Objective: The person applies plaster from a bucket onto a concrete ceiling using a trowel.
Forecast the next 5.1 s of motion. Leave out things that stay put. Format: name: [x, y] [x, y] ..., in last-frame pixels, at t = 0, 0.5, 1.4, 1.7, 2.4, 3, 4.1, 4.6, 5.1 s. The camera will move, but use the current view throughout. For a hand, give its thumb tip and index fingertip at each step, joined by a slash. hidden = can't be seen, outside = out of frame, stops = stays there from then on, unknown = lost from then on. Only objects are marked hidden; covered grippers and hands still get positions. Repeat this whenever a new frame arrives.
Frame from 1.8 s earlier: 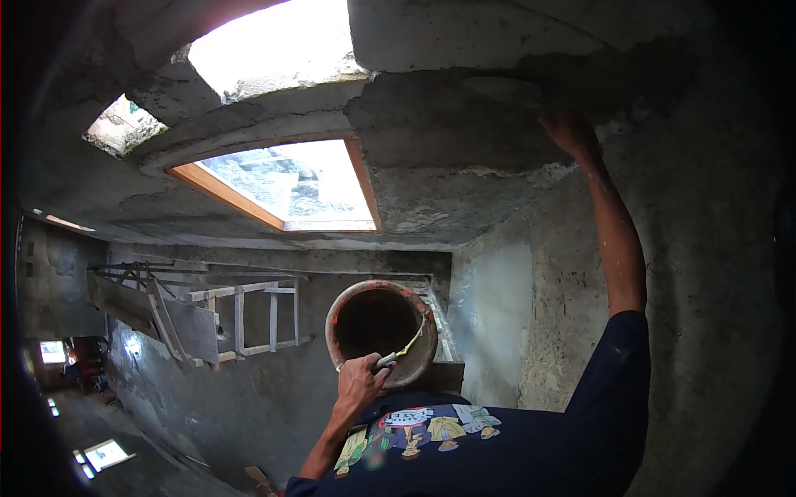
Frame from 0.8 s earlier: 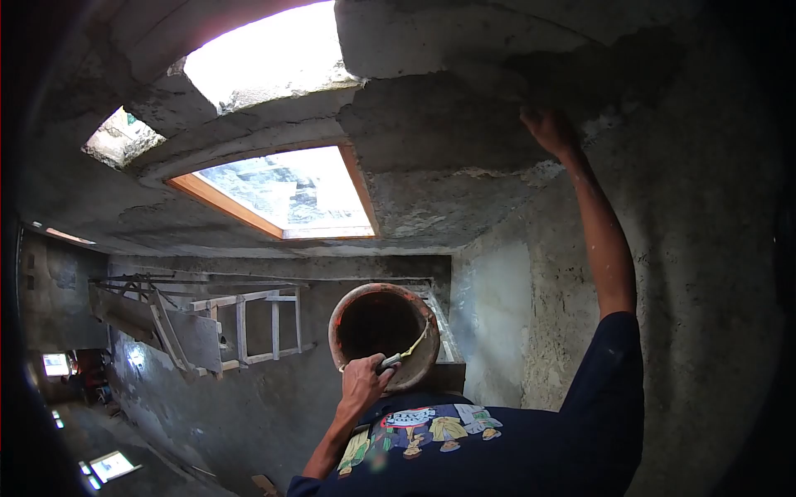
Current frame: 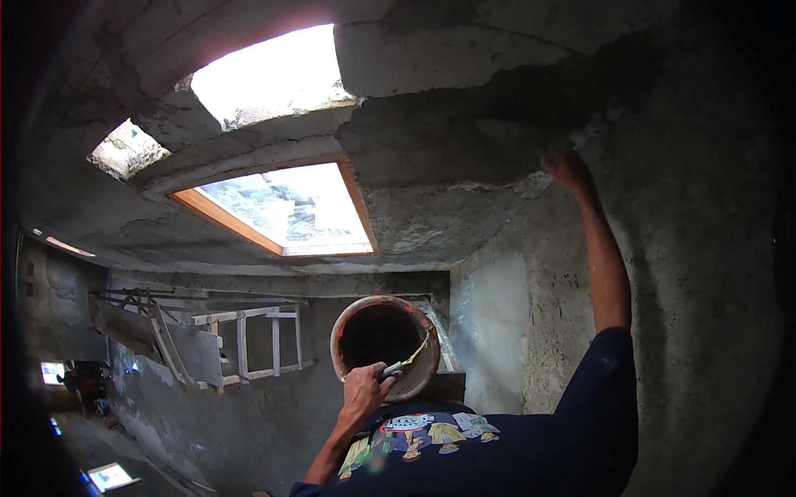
mortar-coated bucket with yellow handle: [384, 347] [393, 371] [404, 390] [403, 391] [405, 392] [408, 388] [393, 340] [401, 342] [401, 339]
metal plastering trowel: [522, 138] [509, 314] [428, 382] [418, 391] [405, 394] [438, 372] [491, 162] [493, 125] [525, 140]
left hand: [399, 375]/[385, 376] [405, 380]/[390, 384] [417, 383]/[402, 395] [405, 378]/[395, 394] [391, 367]/[382, 387] [378, 356]/[371, 375] [393, 361]/[380, 361] [403, 363]/[391, 362] [403, 365]/[391, 364]
right hand: [541, 158]/[553, 163] [527, 347]/[539, 341] [443, 373]/[445, 370] [433, 381]/[436, 378] [434, 398]/[434, 391] [457, 399]/[464, 387] [514, 199]/[521, 179] [516, 146]/[520, 144] [539, 171]/[544, 164]

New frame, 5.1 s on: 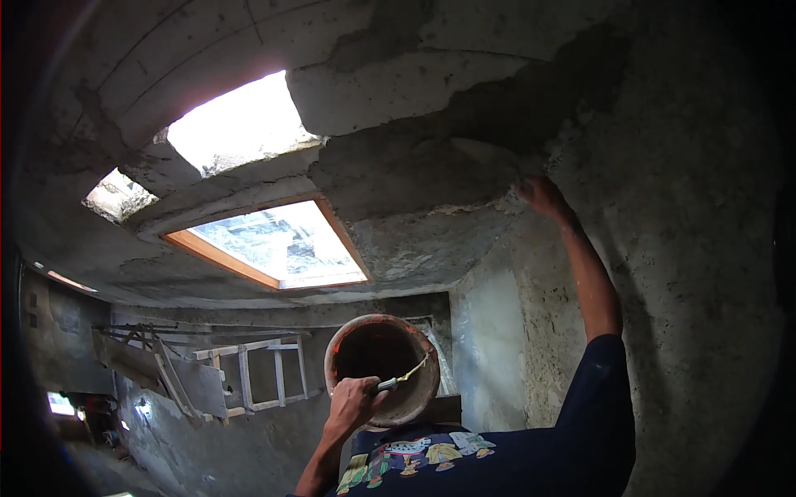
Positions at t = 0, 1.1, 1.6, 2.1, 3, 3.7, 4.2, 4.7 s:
mortar-coated bucket with yellow handle: [382, 369] [375, 374] [380, 368] [378, 377] [404, 413] [403, 409] [401, 407] [401, 397]
metal plastering trowel: [496, 158] [487, 147] [465, 137] [519, 184] [428, 392] [409, 396] [397, 405] [404, 410]
left hand: [386, 394]/[375, 393] [384, 395]/[374, 394] [386, 394]/[378, 393] [390, 395]/[380, 394] [398, 396]/[393, 412] [370, 392]/[367, 408] [368, 394]/[363, 405] [359, 390]/[358, 384]
right hand: [513, 188]/[518, 179] [511, 170]/[519, 162] [492, 153]/[503, 146] [530, 214]/[543, 216] [456, 421]/[460, 404] [431, 393]/[432, 389] [422, 404]/[421, 399] [440, 420]/[438, 407]

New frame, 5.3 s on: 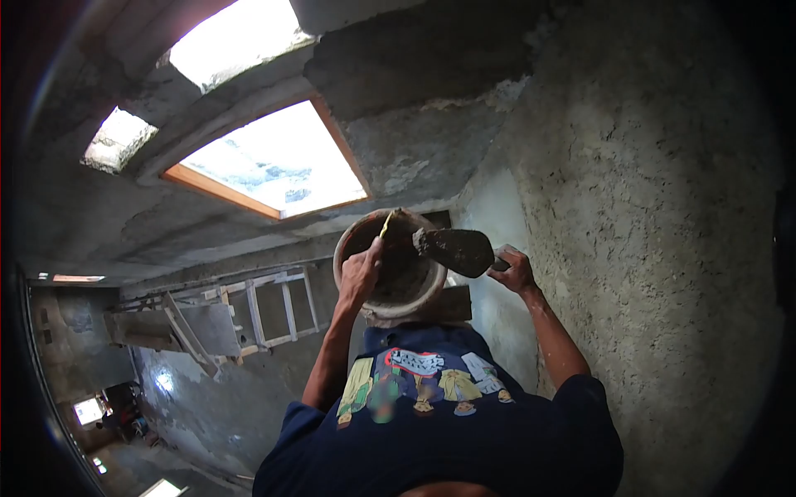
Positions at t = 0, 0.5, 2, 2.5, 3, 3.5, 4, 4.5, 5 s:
mortar-coated bucket with yellow handle: [393, 263] [373, 228] [389, 209] [395, 218] [396, 224] [389, 224] [389, 229] stops
metal plastering trowel: [464, 252] [475, 104] [491, 54] [467, 27] [484, 40] [463, 15] [455, 48] [465, 20] [428, 30]
left hand: [383, 244]/[373, 264] [387, 237]/[369, 245] [390, 233]/[379, 236] [402, 244]/[392, 246] [403, 251]/[396, 251] [402, 251]/[393, 251] [399, 254]/[391, 254] [400, 257]/[391, 258] [399, 260]/[387, 261]
right hand: [488, 268]/[492, 254] [500, 137]/[506, 127] [523, 68]/[525, 60] [492, 39]/[502, 36] [506, 55]/[517, 55] [491, 28]/[506, 30] [478, 56]/[490, 52] [489, 40]/[500, 36] [453, 38]/[469, 35]

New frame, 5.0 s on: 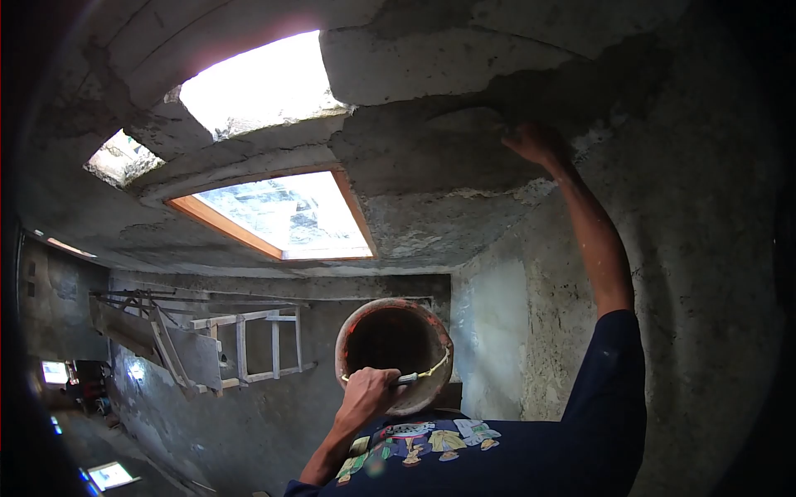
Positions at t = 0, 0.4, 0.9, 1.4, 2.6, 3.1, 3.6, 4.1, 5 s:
mortar-coated bucket with yellow handle: [394, 355] [393, 358] [395, 355] [404, 373] [414, 402] stops
metal plastering trowel: [478, 122] [503, 106] [532, 122] [527, 266] [441, 384] [426, 384] [410, 393] [410, 402] [443, 405]
left hand: [404, 388]/[392, 386] [402, 389]/[392, 385] [403, 387]/[393, 385] [419, 391]/[405, 392] [378, 377]/[375, 379] [372, 370]/[367, 376] [363, 373]/[362, 380] [366, 375]/[364, 381] [372, 371]/[368, 381]
right hand: [504, 139]/[520, 135] [526, 136]/[537, 130] [557, 145]/[568, 136] [546, 300]/[564, 294] [461, 412]/[472, 392] [447, 385]/[449, 380] [432, 397]/[433, 393] [444, 417]/[444, 405] [460, 422]/[472, 414]

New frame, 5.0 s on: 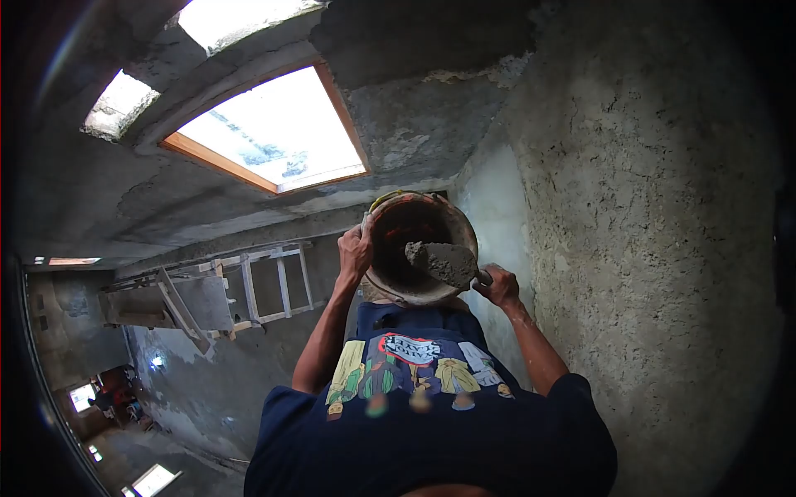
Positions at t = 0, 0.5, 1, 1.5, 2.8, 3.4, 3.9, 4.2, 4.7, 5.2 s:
mortar-coated bucket with yellow handle: [418, 246] [420, 248] [401, 237] [361, 204] [369, 199] [364, 199] stops
metal plastering trowel: [450, 265] [453, 266] [477, 225] [467, 107] [475, 21] [439, 41] [442, 15] [449, 6] [440, 26] [449, 33]
left hand: [369, 216]/[368, 236] [369, 221]/[367, 239] [396, 208]/[381, 235] [371, 221]/[355, 221] [370, 226]/[360, 223] stops
right hand: [472, 282]/[483, 273] [470, 285]/[481, 278] [490, 256]/[500, 245] [488, 132]/[497, 125] [502, 43]/[504, 44] [466, 52]/[466, 39] [471, 28]/[473, 18] [477, 29]/[479, 17] [467, 41]/[471, 31] [478, 46]/[478, 34]

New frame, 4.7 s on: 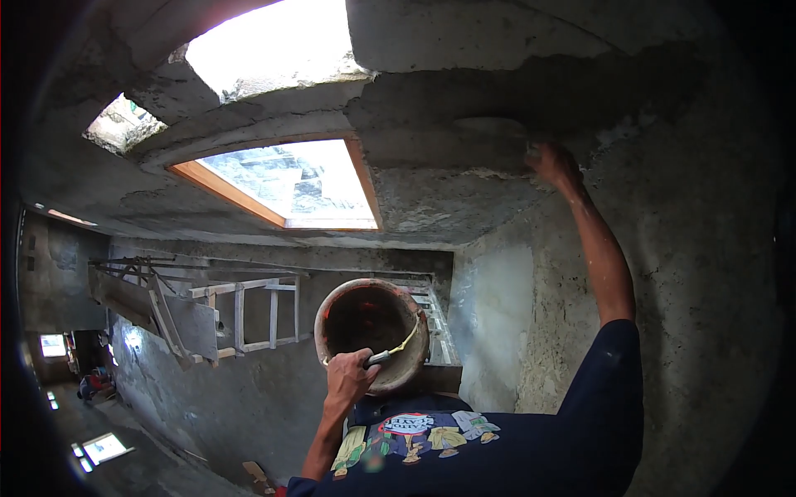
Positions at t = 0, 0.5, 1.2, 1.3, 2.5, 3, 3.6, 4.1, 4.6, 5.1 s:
mortar-coated bucket with yellow handle: [372, 335] [372, 336] [371, 335] [373, 335] [370, 335] [370, 336] [370, 335] [371, 335] [373, 340] [390, 365]
metal plastering trowel: [501, 129] [509, 142] [541, 132] [532, 149] [515, 116] [497, 135] [512, 144] [545, 111] [523, 114] [521, 303]
left hand: [377, 366]/[367, 362] [379, 365]/[368, 361] [379, 367]/[369, 363] [380, 367]/[369, 364] [380, 366]/[369, 361] [381, 367]/[371, 363] [381, 367]/[372, 363] [383, 367]/[373, 363] [382, 368]/[373, 365] [406, 379]/[396, 377]
right hand: [527, 160]/[535, 144] [537, 169]/[542, 151] [563, 172]/[568, 157] [557, 177]/[562, 158] [546, 146]/[551, 129] [524, 162]/[531, 145] [540, 169]/[544, 152] [570, 151]/[572, 132] [551, 149]/[557, 130] [536, 345]/[550, 329]

